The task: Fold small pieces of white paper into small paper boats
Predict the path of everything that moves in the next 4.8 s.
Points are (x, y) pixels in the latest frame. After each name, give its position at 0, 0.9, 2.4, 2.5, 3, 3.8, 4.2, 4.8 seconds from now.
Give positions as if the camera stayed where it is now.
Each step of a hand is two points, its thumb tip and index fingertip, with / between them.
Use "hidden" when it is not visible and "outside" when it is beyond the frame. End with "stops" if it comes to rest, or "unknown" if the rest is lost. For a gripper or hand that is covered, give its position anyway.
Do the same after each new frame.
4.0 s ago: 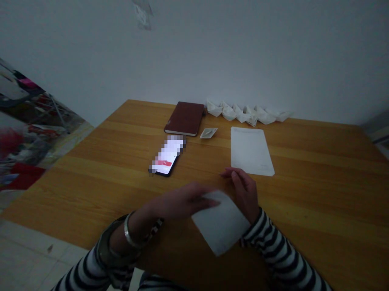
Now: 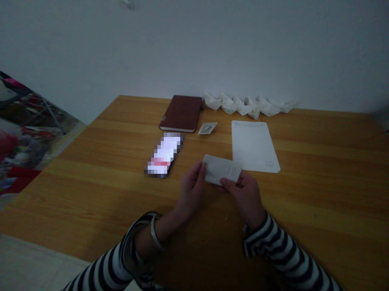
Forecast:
small white lined paper sheet: (221, 171) (216, 170) (216, 177) (214, 183) (212, 188) (210, 190) (209, 188) (213, 186)
left hand: (207, 164)/(212, 168) (204, 160)/(210, 159) (208, 164)/(208, 149) (211, 170)/(217, 162) (216, 174)/(217, 174) (218, 175)/(216, 175) (213, 172)/(215, 174) (213, 174)/(216, 173)
right hand: (221, 179)/(223, 169) (225, 178)/(226, 166) (224, 178)/(225, 164) (221, 181)/(221, 165) (216, 183)/(220, 188) (217, 184)/(219, 191) (223, 181)/(222, 174) (226, 178)/(220, 172)

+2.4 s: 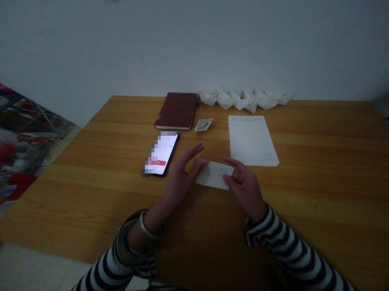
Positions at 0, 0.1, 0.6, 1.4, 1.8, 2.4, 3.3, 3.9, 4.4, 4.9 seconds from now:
small white lined paper sheet: (213, 174) (212, 180) (210, 185) (209, 187) (207, 185) (211, 183) (210, 181) (209, 182) (210, 185) (209, 179)
left hand: (205, 161)/(204, 146) (209, 167)/(214, 159) (213, 171)/(215, 171) (216, 172)/(213, 172) (211, 169)/(212, 171) (211, 171)/(213, 170) (210, 168)/(212, 164) (212, 165)/(211, 165) (212, 165)/(211, 166) (208, 162)/(207, 163)
right hand: (222, 175)/(222, 160) (219, 178)/(219, 162) (214, 180)/(218, 184) (216, 181)/(217, 188) (220, 177)/(219, 171) (224, 174)/(217, 169) (220, 173)/(221, 180) (220, 174)/(225, 180) (218, 174)/(217, 185) (213, 181)/(216, 184)

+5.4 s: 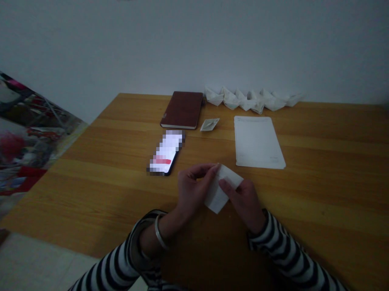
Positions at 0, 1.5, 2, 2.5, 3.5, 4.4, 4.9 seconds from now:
small white lined paper sheet: (221, 188) (210, 202) (187, 167) (216, 191) (222, 169) stops
left hand: (219, 167)/(219, 167) (221, 177)/(221, 179) (177, 143)/(179, 144) (216, 163)/(220, 160) (219, 176)/(227, 171) (218, 165)/(224, 166) (218, 165)/(224, 169)
right hand: (219, 180)/(222, 191) (218, 183)/(215, 185) (214, 191)/(215, 193) (222, 180)/(217, 184) (230, 180)/(226, 177) (230, 169)/(233, 180) (231, 168)/(231, 167)

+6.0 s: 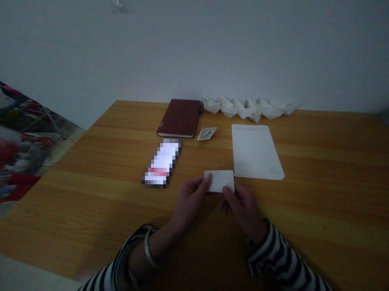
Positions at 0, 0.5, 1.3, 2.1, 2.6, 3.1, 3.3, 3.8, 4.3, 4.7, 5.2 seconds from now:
small white lined paper sheet: (219, 181) (220, 180) (219, 181) (219, 181) (219, 181) (213, 199) (214, 198) (214, 198) (216, 204) (214, 199) (215, 197)
left hand: (213, 176)/(218, 185) (212, 176)/(220, 181) (213, 177)/(219, 181) (213, 177)/(220, 182) (212, 178)/(219, 180) (218, 187)/(220, 192) (218, 187)/(221, 189) (215, 182)/(215, 191) (215, 187)/(216, 196) (212, 183)/(211, 193) (211, 183)/(216, 190)
right hand: (223, 187)/(221, 199) (226, 187)/(225, 203) (227, 186)/(233, 193) (229, 185)/(238, 180) (230, 181)/(231, 176) (222, 193)/(226, 184) (224, 192)/(230, 184) (221, 193)/(226, 196) (217, 192)/(221, 208) (222, 189)/(223, 206) (226, 191)/(229, 211)

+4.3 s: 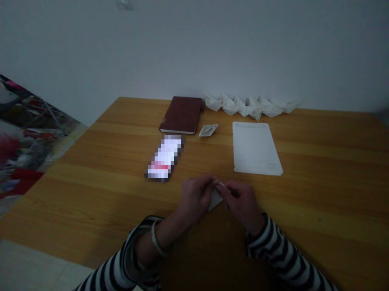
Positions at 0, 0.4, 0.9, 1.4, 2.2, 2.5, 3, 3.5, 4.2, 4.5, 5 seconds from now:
small white lined paper sheet: (216, 196) (214, 191) (216, 189) (202, 175) (219, 198) (209, 183) (219, 193) (218, 192) (215, 190) (192, 166) (231, 181)
left hand: (215, 181)/(217, 189) (213, 176)/(212, 187) (212, 176)/(216, 183) (196, 163)/(197, 171) (223, 183)/(220, 193) (207, 169)/(209, 178) (220, 182)/(223, 187) (219, 180)/(221, 187) (215, 177)/(219, 181) (184, 153)/(188, 154) (222, 180)/(226, 177)
right hand: (217, 185)/(221, 200) (222, 182)/(223, 198) (226, 184)/(228, 203) (219, 192)/(212, 191) (227, 187)/(228, 203) (219, 190)/(218, 202) (227, 184)/(225, 183) (226, 183)/(224, 184) (217, 189)/(214, 192) (221, 187)/(219, 186) (239, 175)/(241, 165)

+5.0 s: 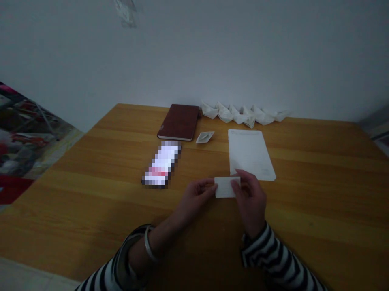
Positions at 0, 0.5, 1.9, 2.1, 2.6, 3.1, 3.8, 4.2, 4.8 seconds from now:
small white lined paper sheet: (227, 187) (220, 180) (220, 185) (219, 184) (218, 183) (218, 184) (218, 186) (223, 190) (222, 188)
left hand: (219, 186)/(223, 183) (212, 178)/(219, 182) (216, 183)/(223, 188) (215, 183)/(221, 190) (215, 183)/(222, 190) (220, 187)/(227, 190) (211, 177)/(219, 180) (219, 186)/(227, 181) (217, 185)/(227, 178)
right hand: (235, 181)/(237, 171) (218, 194)/(214, 182) (219, 192)/(220, 184) (221, 191)/(220, 185) (221, 192)/(219, 187) (222, 191)/(221, 185) (222, 192)/(217, 191) (228, 188)/(227, 188) (224, 192)/(224, 195)

